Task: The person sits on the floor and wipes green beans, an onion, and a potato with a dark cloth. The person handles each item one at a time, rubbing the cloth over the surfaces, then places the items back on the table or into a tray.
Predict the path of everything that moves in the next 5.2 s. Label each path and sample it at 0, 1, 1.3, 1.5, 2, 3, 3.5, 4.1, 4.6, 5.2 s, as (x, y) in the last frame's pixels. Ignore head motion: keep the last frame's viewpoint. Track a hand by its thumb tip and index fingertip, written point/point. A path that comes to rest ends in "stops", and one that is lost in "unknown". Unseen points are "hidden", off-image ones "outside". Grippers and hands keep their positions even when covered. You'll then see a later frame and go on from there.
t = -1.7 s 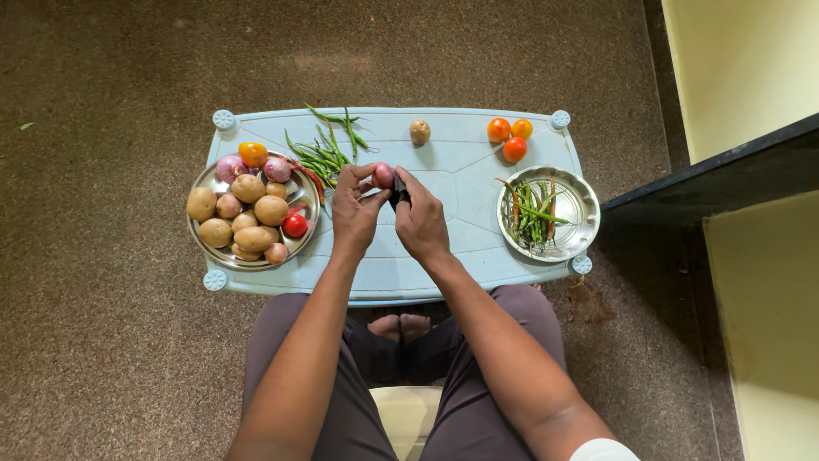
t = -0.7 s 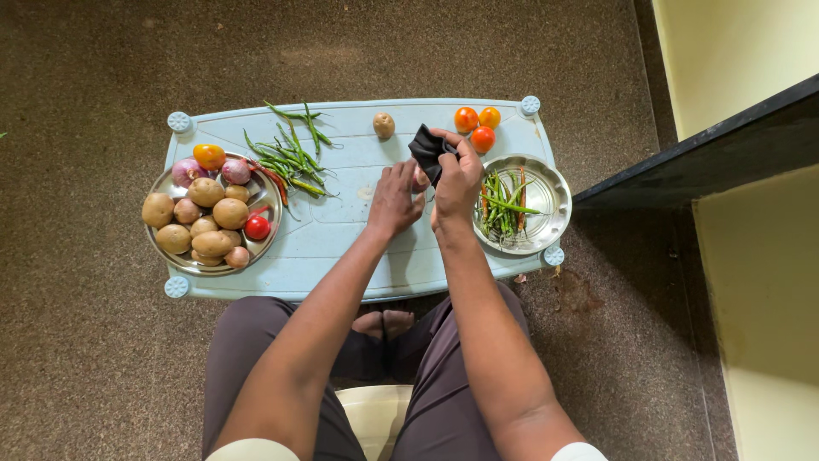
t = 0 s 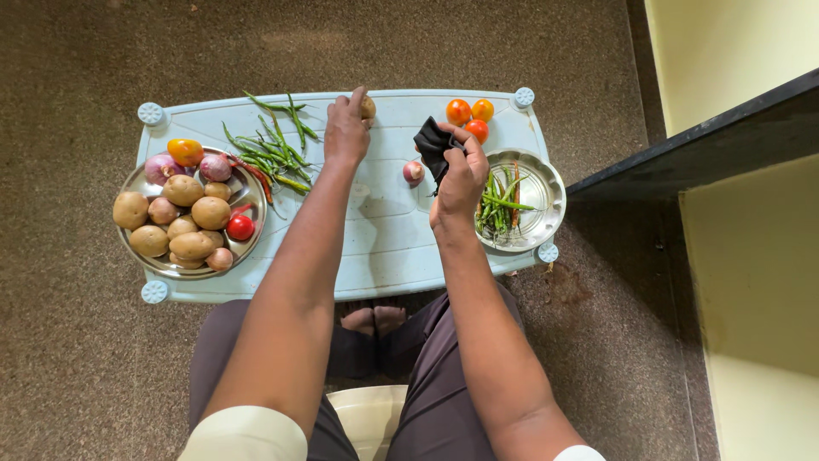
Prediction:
black cloth: (434, 145) (389, 176) (376, 177) (372, 177) (366, 176) (355, 171) (342, 162) (330, 163) (327, 171) (339, 166)
large tan potato: (211, 213) (234, 203) (226, 202) (222, 202) (271, 180) (329, 168) (336, 173) (326, 168) (316, 162) (332, 172)
left hand: (367, 123)/(363, 87) (237, 201)/(195, 187) (250, 203)/(183, 187) (244, 205)/(175, 185) (254, 182)/(266, 168) (316, 170)/(324, 152) (341, 191)/(335, 153) (340, 190)/(323, 150) (318, 172)/(314, 153) (336, 184)/(328, 153)
right hand: (448, 152)/(441, 126) (402, 164)/(387, 153) (389, 167)/(372, 156) (383, 167)/(368, 156) (377, 164)/(363, 152) (360, 179)/(353, 155) (362, 184)/(338, 148) (355, 193)/(327, 150) (351, 197)/(325, 157) (359, 185)/(334, 148)

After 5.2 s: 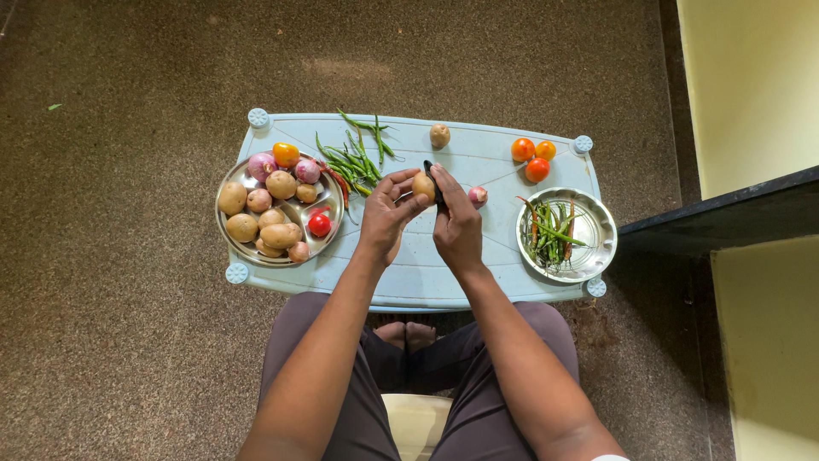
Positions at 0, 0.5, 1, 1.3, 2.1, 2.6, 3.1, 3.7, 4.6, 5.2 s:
black cloth: (434, 184) (431, 183) (424, 184) (418, 177) (423, 185) (426, 181) (417, 178) (425, 178) (421, 174) (428, 180)
large tan potato: (424, 188) (425, 193) (409, 176) (413, 182) (407, 175) (421, 191) (410, 180) (417, 184) (418, 189) (426, 194)
left hand: (425, 200)/(418, 172) (428, 208)/(421, 174) (407, 187)/(402, 166) (416, 196)/(412, 172) (408, 188)/(399, 165) (426, 213)/(417, 173) (420, 203)/(405, 165) (425, 202)/(415, 173) (424, 207)/(415, 170) (430, 209)/(423, 176)
right hand: (446, 203)/(434, 168) (443, 203)/(430, 170) (438, 213)/(427, 174) (437, 212)/(421, 174) (437, 215)/(425, 174) (441, 207)/(427, 170) (434, 211)/(420, 178) (440, 205)/(427, 176) (440, 208)/(421, 176) (445, 203)/(430, 174)

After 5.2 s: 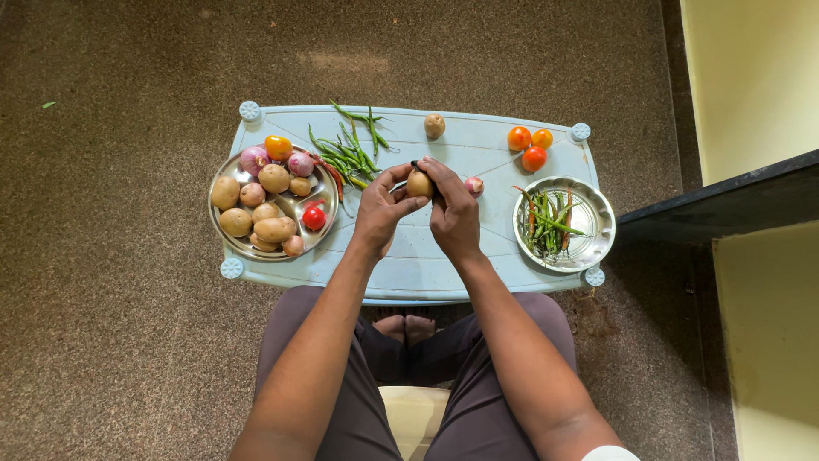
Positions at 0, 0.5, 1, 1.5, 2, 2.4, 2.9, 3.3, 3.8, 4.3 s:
large tan potato: (420, 184) (423, 189) (408, 182) (422, 185) (402, 169) (418, 180) (410, 180) (417, 181) (408, 178) (410, 180)
left hand: (424, 200)/(417, 167) (425, 207)/(418, 166) (412, 188)/(411, 166) (423, 199)/(417, 162) (405, 183)/(402, 158) (422, 203)/(415, 162) (414, 196)/(406, 160) (423, 203)/(411, 162) (415, 192)/(408, 164) (419, 203)/(408, 163)
right hand: (439, 194)/(422, 164) (441, 193)/(422, 164) (430, 199)/(408, 173) (443, 191)/(427, 160) (429, 199)/(413, 166) (438, 193)/(426, 155) (430, 196)/(410, 166) (436, 196)/(421, 158) (430, 196)/(411, 164) (433, 197)/(416, 165)

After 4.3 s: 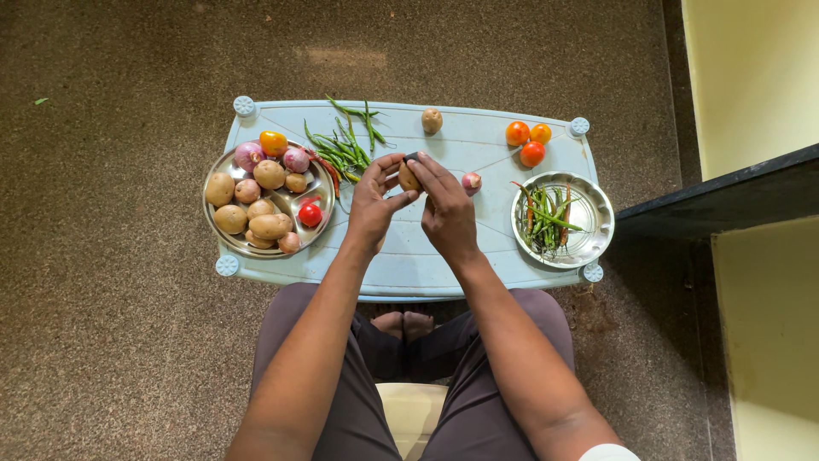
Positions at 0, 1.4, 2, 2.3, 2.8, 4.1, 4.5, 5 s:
black cloth: (411, 159) (427, 173) (421, 172) (417, 171) (410, 163) (428, 176) (410, 166) (430, 172)
left hand: (417, 198)/(406, 158) (419, 201)/(411, 160) (415, 192)/(404, 157) (399, 174)/(398, 160) (410, 188)/(401, 162) (419, 200)/(414, 163) (393, 172)/(395, 161) (419, 197)/(417, 163)

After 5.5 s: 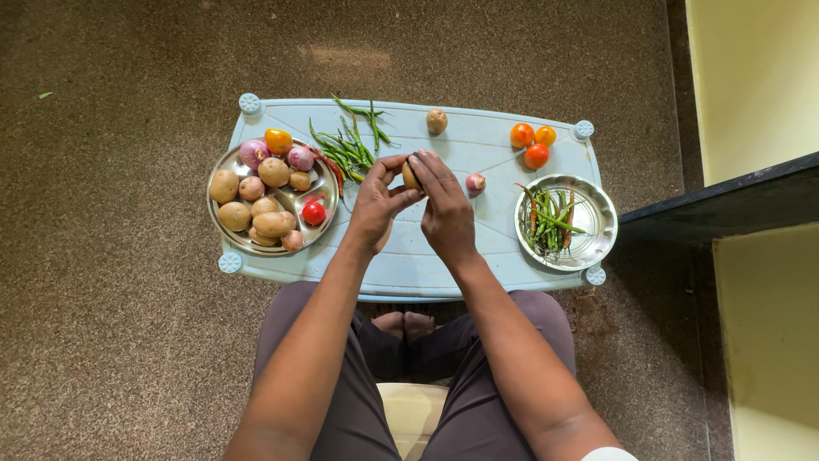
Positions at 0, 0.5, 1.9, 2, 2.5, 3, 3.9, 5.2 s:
black cloth: (416, 161) (414, 164) (429, 175) (423, 178) (426, 173) (414, 161) (402, 162) (414, 175)
large tan potato: (411, 174) (408, 172) (412, 169) (404, 164) (417, 178) (406, 173) (396, 161) (403, 168)
left hand: (417, 192)/(409, 158) (415, 184)/(411, 161) (413, 188)/(406, 153) (404, 179)/(397, 152) (419, 198)/(415, 159) (417, 192)/(409, 158) (396, 173)/(393, 160) (414, 190)/(402, 150)
right hand: (433, 192)/(413, 159) (433, 191)/(416, 159) (435, 191)/(429, 150) (432, 197)/(424, 152) (438, 191)/(423, 154) (431, 192)/(414, 165) (418, 194)/(403, 162) (431, 195)/(416, 156)

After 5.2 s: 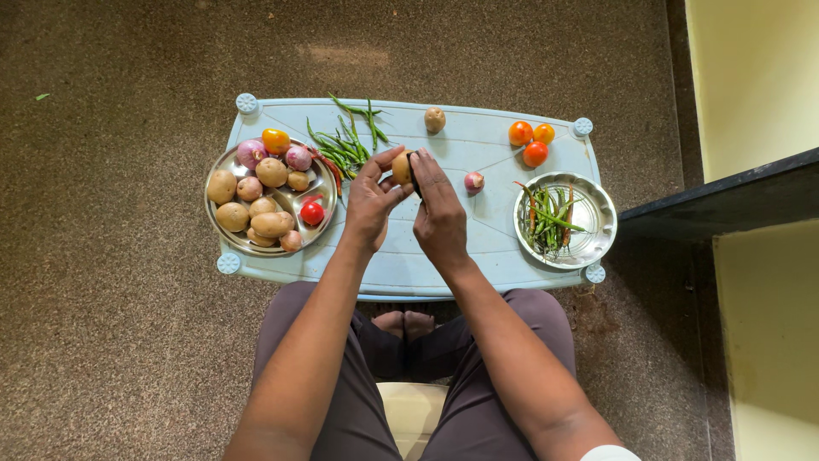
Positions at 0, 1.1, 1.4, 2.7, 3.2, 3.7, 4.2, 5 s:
black cloth: (413, 174) (431, 174) (418, 178) (431, 175) (415, 166) (414, 163) (428, 173) (430, 172)
large tan potato: (402, 168) (417, 176) (396, 160) (416, 173) (410, 174) (408, 172) (410, 164) (416, 172)
left hand: (413, 190)/(402, 149) (418, 188)/(413, 159) (397, 174)/(384, 153) (415, 185)/(414, 157) (418, 191)/(412, 152) (415, 193)/(406, 155) (417, 186)/(402, 149) (415, 185)/(410, 157)

